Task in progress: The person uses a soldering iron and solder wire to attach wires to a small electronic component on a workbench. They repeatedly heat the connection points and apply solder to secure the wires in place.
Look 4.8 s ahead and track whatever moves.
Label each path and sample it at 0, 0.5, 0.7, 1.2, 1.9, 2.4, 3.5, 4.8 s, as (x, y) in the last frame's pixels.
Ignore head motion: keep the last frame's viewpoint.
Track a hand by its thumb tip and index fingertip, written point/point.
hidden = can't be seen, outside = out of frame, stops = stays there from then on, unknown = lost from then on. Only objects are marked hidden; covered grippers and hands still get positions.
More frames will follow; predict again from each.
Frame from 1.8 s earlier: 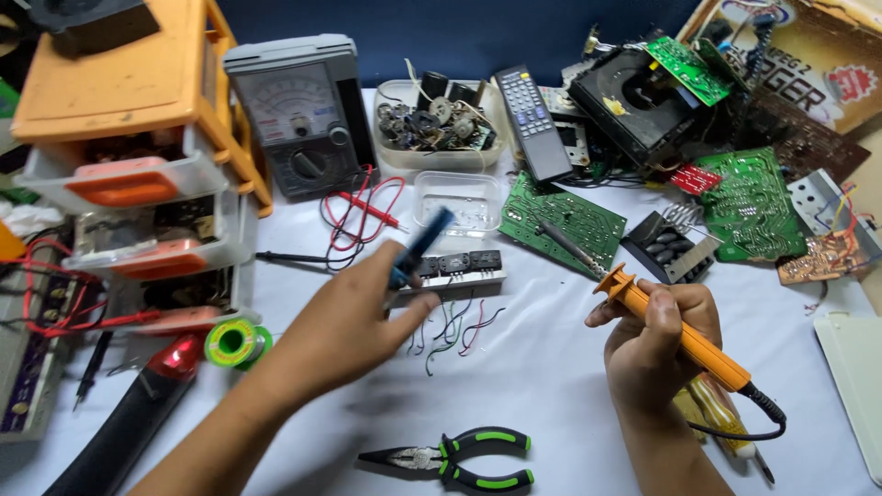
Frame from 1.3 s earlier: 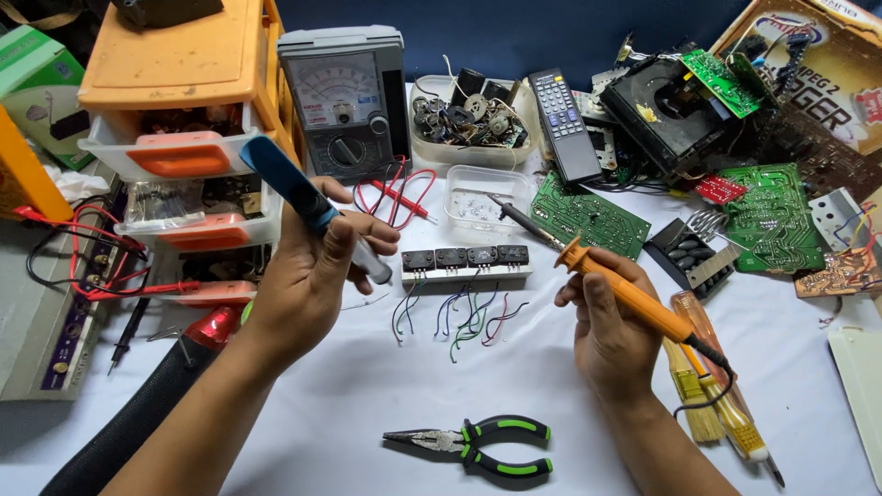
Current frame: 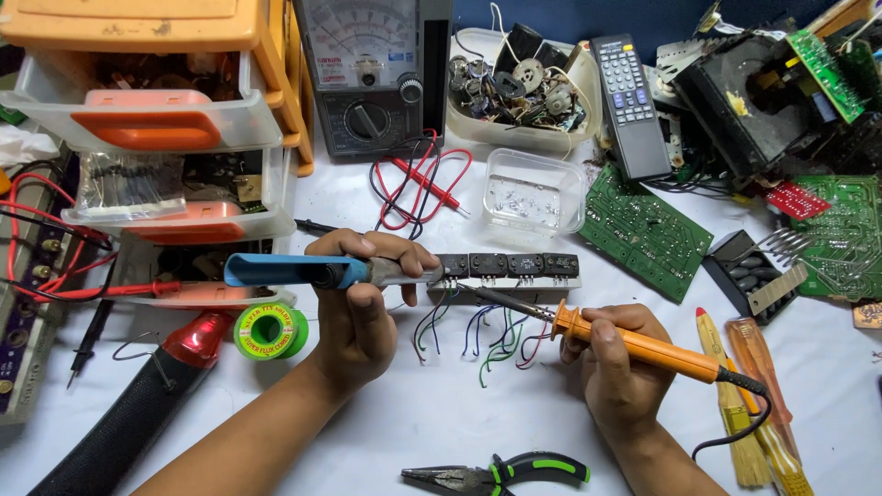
blue and silver desoldering pump: (345, 271) (344, 273) (346, 272) (346, 271) (344, 270) (345, 269) (343, 268) (366, 268)
left hand: (359, 291)/(371, 259) (363, 291)/(373, 261) (364, 290)/(374, 260) (367, 288)/(375, 261) (364, 287)/(372, 261) (365, 285)/(373, 260) (363, 287)/(372, 258) (388, 291)/(390, 257)

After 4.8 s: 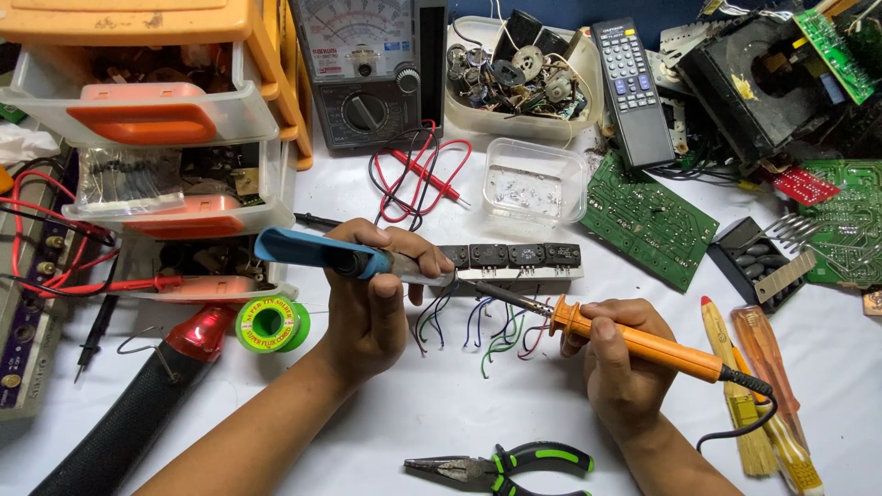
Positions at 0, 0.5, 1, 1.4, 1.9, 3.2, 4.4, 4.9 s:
blue and silver desoldering pump: (364, 260) (360, 256) (362, 178) outside outside (495, 21) (508, 49) (522, 63)
orange soldering iron: (609, 333) (608, 333) (647, 334) (648, 341) (658, 339) (646, 336) stops
left hand: (385, 282)/(388, 249) (384, 272)/(383, 252) (379, 201)/(404, 180) outside outside (537, 28)/(528, 23) (550, 56)/(539, 53) (481, 8)/(530, 78)
right hand: (602, 321)/(589, 314) (602, 323)/(589, 313) (641, 321)/(626, 316) (641, 327)/(628, 320) (651, 327)/(636, 317) (643, 320)/(626, 315) stops

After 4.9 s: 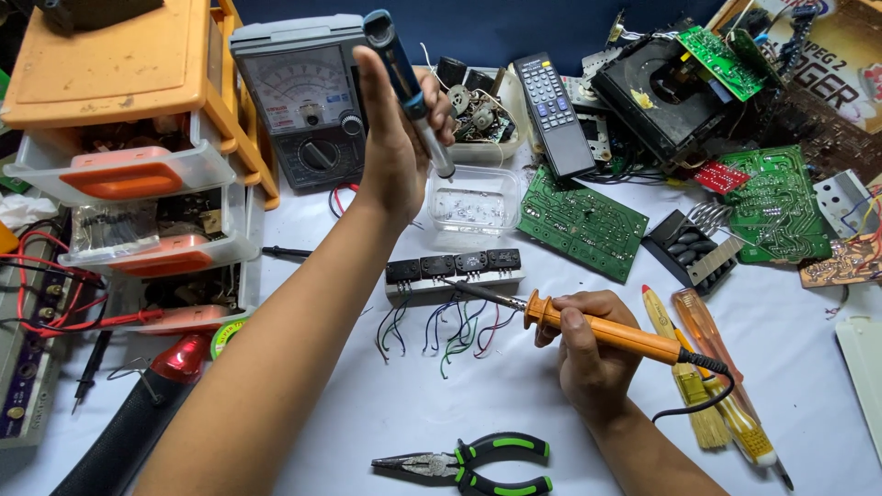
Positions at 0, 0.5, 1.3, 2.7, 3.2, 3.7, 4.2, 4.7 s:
blue and silver desoldering pump: (412, 102) (402, 77) (255, 238) (292, 279) stops
orange soldering iron: (579, 324) (576, 323) (576, 317) (546, 316) stops
left hand: (361, 67)/(430, 113) (428, 74)/(426, 69) (243, 251)/(269, 220) (296, 289)/(304, 269) stops
right hand: (571, 311)/(559, 307) (570, 312)/(560, 306) (568, 305)/(556, 304) (538, 305)/(530, 304) stops

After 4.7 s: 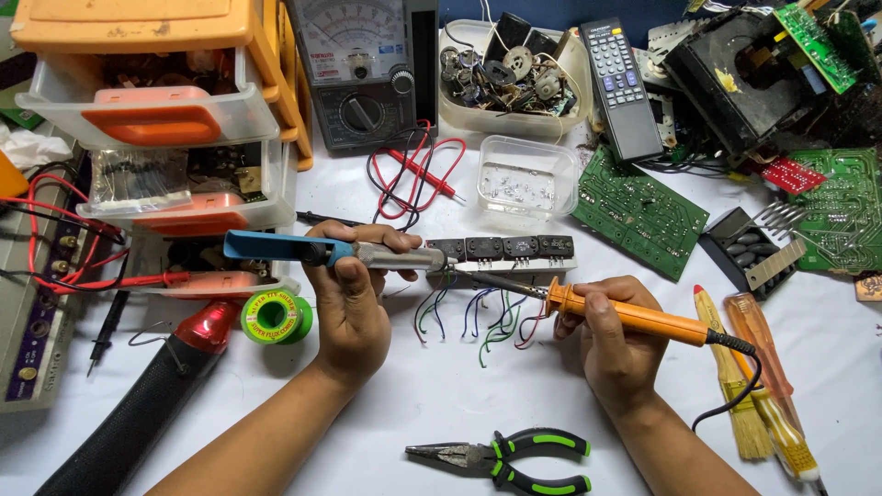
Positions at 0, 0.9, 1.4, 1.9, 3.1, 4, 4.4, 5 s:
left hand: (346, 263)/(354, 241) (333, 265)/(348, 233) stops

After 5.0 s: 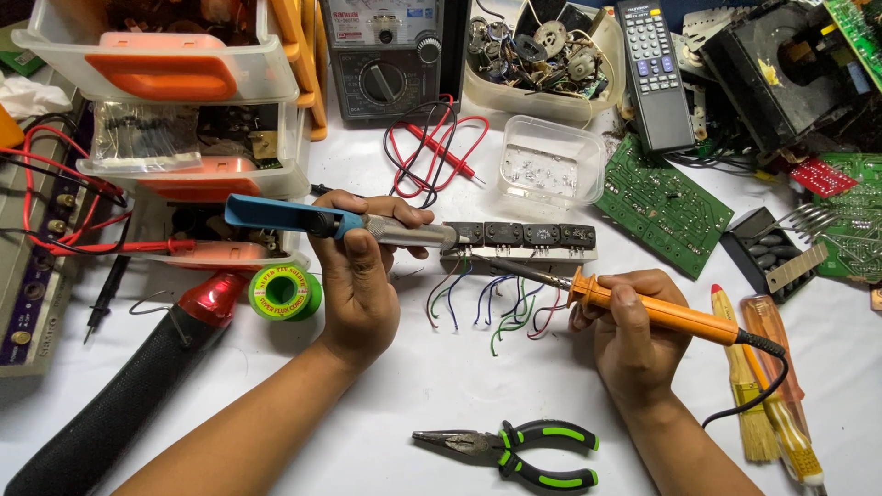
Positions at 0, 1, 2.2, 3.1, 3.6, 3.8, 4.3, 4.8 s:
left hand: (351, 237)/(368, 207) (344, 238)/(362, 203) (349, 242)/(359, 215) (346, 238)/(356, 216) stops

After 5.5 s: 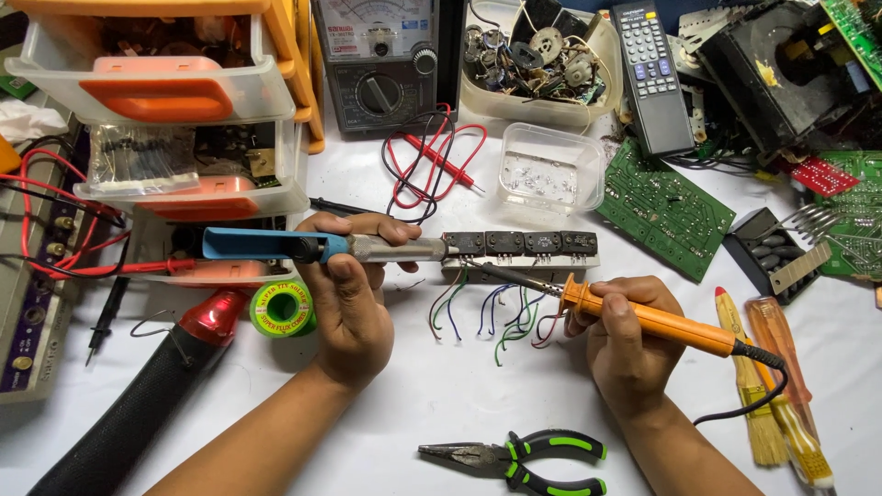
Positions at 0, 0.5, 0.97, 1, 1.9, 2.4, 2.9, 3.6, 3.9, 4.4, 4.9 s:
blue and silver desoldering pump: (331, 247) (332, 246) (332, 246) (332, 246) (332, 246) (332, 247) (332, 247) (331, 248) (332, 249) (423, 273) (435, 275)
orange soldering iron: (619, 311) (618, 312) (618, 314) (618, 314) (618, 313) (619, 314) (619, 315) (636, 320) (635, 317) (640, 311) (630, 314)
left hand: (338, 258)/(349, 233) (338, 257)/(348, 232) (339, 256)/(349, 232) (339, 256)/(350, 232) (340, 255)/(349, 233) (337, 258)/(350, 235) (339, 259)/(349, 234) (335, 259)/(346, 235) (337, 262)/(351, 236) (455, 299)/(425, 275) (437, 317)/(426, 297)
right hand: (612, 297)/(599, 293) (612, 298)/(600, 295) (611, 301)/(599, 298) (611, 302)/(599, 298) (612, 301)/(600, 296) (612, 299)/(601, 298) (612, 300)/(600, 299) (628, 306)/(615, 303) (626, 304)/(616, 301) (633, 300)/(620, 298) (622, 304)/(607, 303)

